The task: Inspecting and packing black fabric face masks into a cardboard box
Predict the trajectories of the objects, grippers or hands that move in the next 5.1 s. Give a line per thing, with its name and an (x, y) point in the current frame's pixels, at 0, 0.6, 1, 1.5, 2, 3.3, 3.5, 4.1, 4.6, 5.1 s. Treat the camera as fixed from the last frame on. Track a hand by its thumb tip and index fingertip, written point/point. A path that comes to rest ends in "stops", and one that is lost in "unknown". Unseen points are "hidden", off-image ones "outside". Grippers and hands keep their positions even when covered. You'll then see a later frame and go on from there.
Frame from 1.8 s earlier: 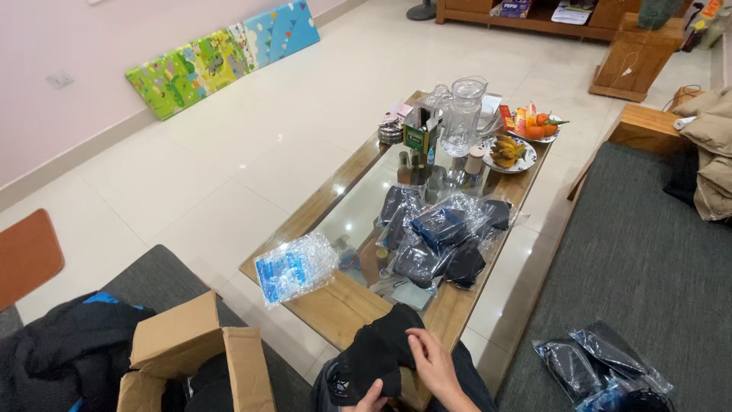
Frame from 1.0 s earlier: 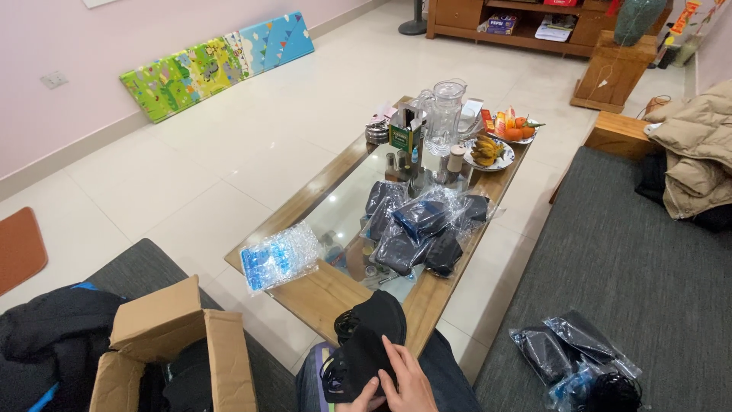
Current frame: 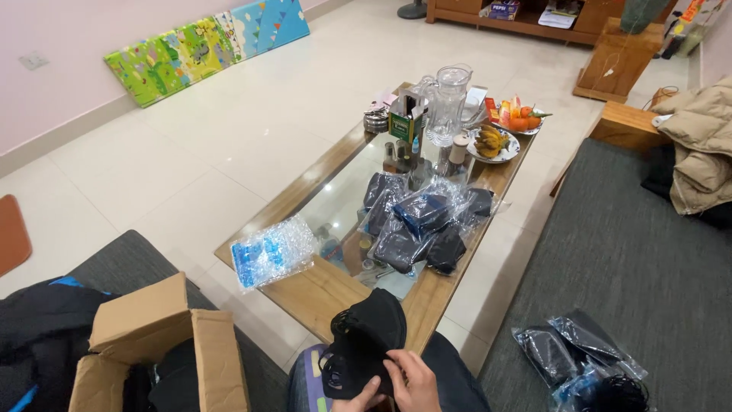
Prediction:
stack of black face masks: (352, 366) (337, 380) (337, 375) (349, 363) (353, 362) (347, 359) stops
black fabric face mask: (365, 351) (354, 324) (369, 319) (372, 312) stops
left hand: (379, 380)/(357, 362) (357, 385)/(344, 370) (355, 388)/(341, 374) (367, 373)/(350, 361) (371, 371)/(357, 367) (362, 368)/(357, 360) stops
right hand: (387, 360)/(385, 356) (378, 339)/(379, 338) (390, 327)/(393, 310) (390, 331)/(390, 312) (390, 333)/(387, 318) (384, 342)/(374, 334) (380, 348)/(370, 331) (379, 354)/(374, 336) (373, 361)/(369, 348) (375, 358)/(372, 335)

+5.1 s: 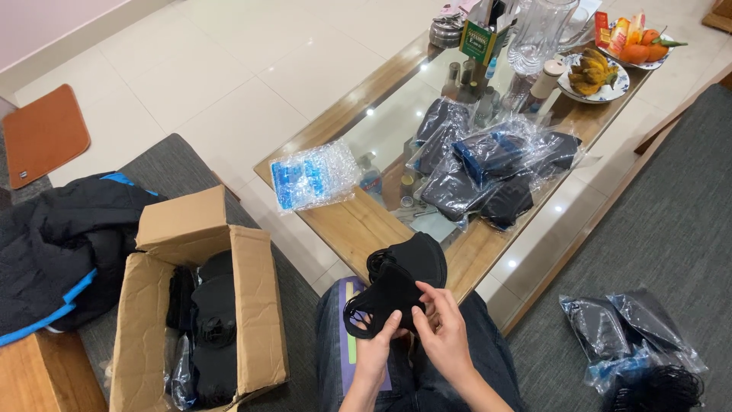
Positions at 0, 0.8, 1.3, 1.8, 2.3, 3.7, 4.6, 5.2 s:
stack of black face masks: (383, 303) (375, 302) (348, 300) (371, 302) (378, 303) (382, 306) (360, 307) (356, 302)
black fabric face mask: hidden (386, 292) (406, 265) (414, 261) (417, 257) (417, 257) (417, 257) hidden
black fabric face mask: hidden hidden hidden hidden hidden hidden (389, 287) (409, 263)
left hand: (398, 312)/(396, 303) (396, 316)/(388, 301) (363, 308)/(342, 296) (388, 313)/(377, 299) (395, 315)/(383, 301) (397, 312)/(392, 299) (379, 309)/(365, 296) (370, 309)/(350, 300)
right hand: (415, 308)/(414, 284) (409, 312)/(403, 305) (428, 275)/(433, 283) (431, 277)/(439, 275) (431, 276)/(434, 265) (417, 307)/(415, 281) (420, 296)/(420, 290) (432, 272)/(437, 271)

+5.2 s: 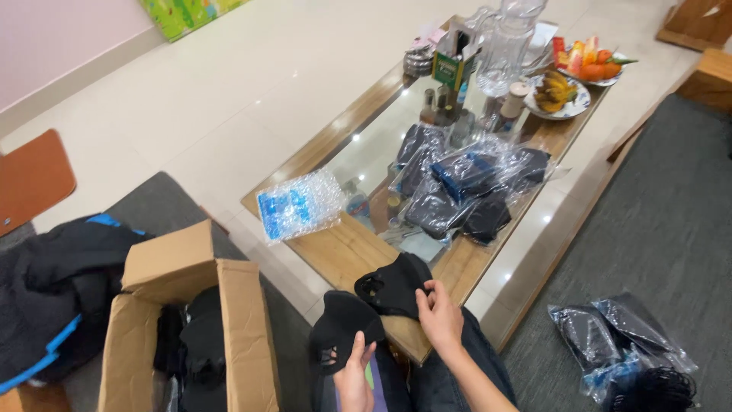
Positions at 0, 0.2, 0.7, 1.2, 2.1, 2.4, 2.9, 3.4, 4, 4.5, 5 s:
stack of black face masks: (347, 328) (353, 326) (363, 326) (371, 325) (368, 324) (368, 329) (369, 327) (361, 328) (345, 327) (363, 326) (367, 325)
black fabric face mask: hidden hidden hidden hidden hidden hidden hidden (373, 313) (394, 285) (396, 283) (402, 278)
left hand: (361, 334)/(341, 327) (366, 333)/(347, 325) (378, 336)/(361, 325) (387, 335)/(375, 322) (383, 336)/(373, 323) (384, 335)/(378, 324) (384, 335)/(379, 327) (384, 338)/(371, 323) (363, 335)/(344, 323) (377, 336)/(363, 324) (383, 336)/(366, 321)
right hand: (420, 292)/(425, 291) (421, 294)/(427, 288) (419, 294)/(422, 282) (400, 322)/(400, 300) (398, 331)/(397, 304) (399, 330)/(397, 304) (398, 330)/(399, 320) (400, 329)/(396, 323) (420, 291)/(421, 296) (420, 294)/(424, 284) (398, 314)/(401, 296)

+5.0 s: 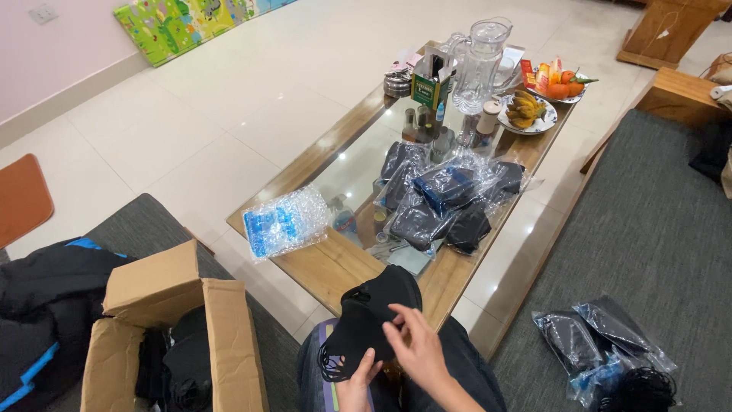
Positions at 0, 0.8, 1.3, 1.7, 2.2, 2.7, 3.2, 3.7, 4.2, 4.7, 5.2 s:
stack of black face masks: (356, 340) (357, 341) (354, 340) (348, 340) (330, 347) (334, 344) (342, 343) (348, 339) (363, 336) (362, 340) (355, 341)
black fabric face mask: hidden hidden (364, 329) (354, 332) (378, 294) (381, 294) stops
left hand: (372, 351)/(355, 337) (372, 350)/(364, 341) (375, 352)/(369, 342) (365, 354)/(350, 342) (343, 353)/(314, 347) (350, 351)/(328, 344) (354, 349)/(334, 344) (357, 349)/(345, 341) (374, 348)/(362, 337) (378, 349)/(373, 342) (370, 347)/(369, 347)
right hand: (386, 326)/(388, 309) (385, 339)/(381, 323) (383, 343)/(381, 336) (384, 338)/(378, 335) (405, 306)/(409, 303) (408, 307)/(413, 287) (406, 306)/(408, 290) (406, 306)/(407, 290) (384, 331)/(386, 308) (389, 335)/(387, 308) (387, 340)/(381, 321)

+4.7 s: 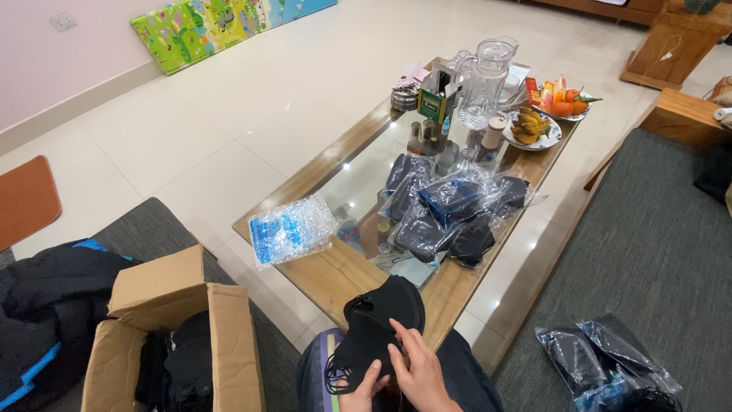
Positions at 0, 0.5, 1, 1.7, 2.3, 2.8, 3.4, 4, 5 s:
stack of black face masks: (364, 351) (357, 352) (354, 359) (332, 358) (357, 352) (358, 351) (363, 349) (357, 353) (332, 354)
black fabric face mask: hidden (365, 343) (367, 340) (383, 311) (387, 307) (392, 301) (392, 301) (392, 301) hidden
black fabric face mask: hidden hidden hidden hidden hidden hidden hidden (367, 341) (383, 308)
left hand: (379, 362)/(374, 354) (371, 359)/(371, 358) (380, 364)/(375, 359) (348, 364)/(332, 362) (374, 365)/(360, 353) (370, 360)/(364, 354) (375, 364)/(371, 359) (375, 362)/(373, 362) (348, 365)/(339, 361)
right hand: (391, 347)/(390, 319) (390, 352)/(384, 332) (388, 354)/(387, 345) (406, 320)/(412, 314) (407, 323)/(409, 306) (390, 335)/(389, 315) (390, 352)/(388, 323) (385, 356)/(383, 347) (407, 321)/(410, 318)

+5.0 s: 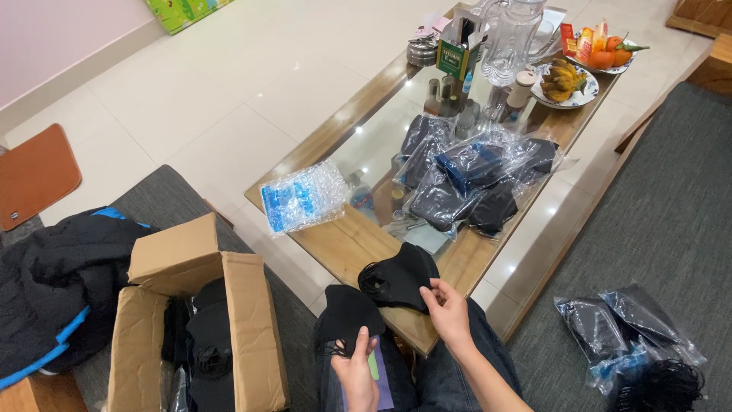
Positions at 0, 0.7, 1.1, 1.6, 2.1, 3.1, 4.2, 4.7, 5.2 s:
stack of black face masks: (348, 319) (363, 314) (365, 315) (370, 313) (375, 314) (371, 316) (350, 317) (365, 314) (369, 313)
black fabric face mask: hidden hidden hidden hidden hidden (381, 305) (400, 277) stops
left hand: (363, 330)/(354, 326) (376, 329)/(369, 325) (376, 328)/(372, 328) (382, 330)/(376, 324) (388, 330)/(386, 325) (385, 328)/(383, 330) (364, 329)/(352, 322) (377, 329)/(366, 321) (378, 329)/(374, 324)
right hand: (423, 289)/(426, 286) (425, 289)/(426, 273) (424, 289)/(425, 272) (424, 287)/(427, 272) (398, 316)/(395, 296) (394, 323)/(391, 316) (423, 285)/(427, 281) (424, 288)/(427, 270) (423, 288)/(425, 271)

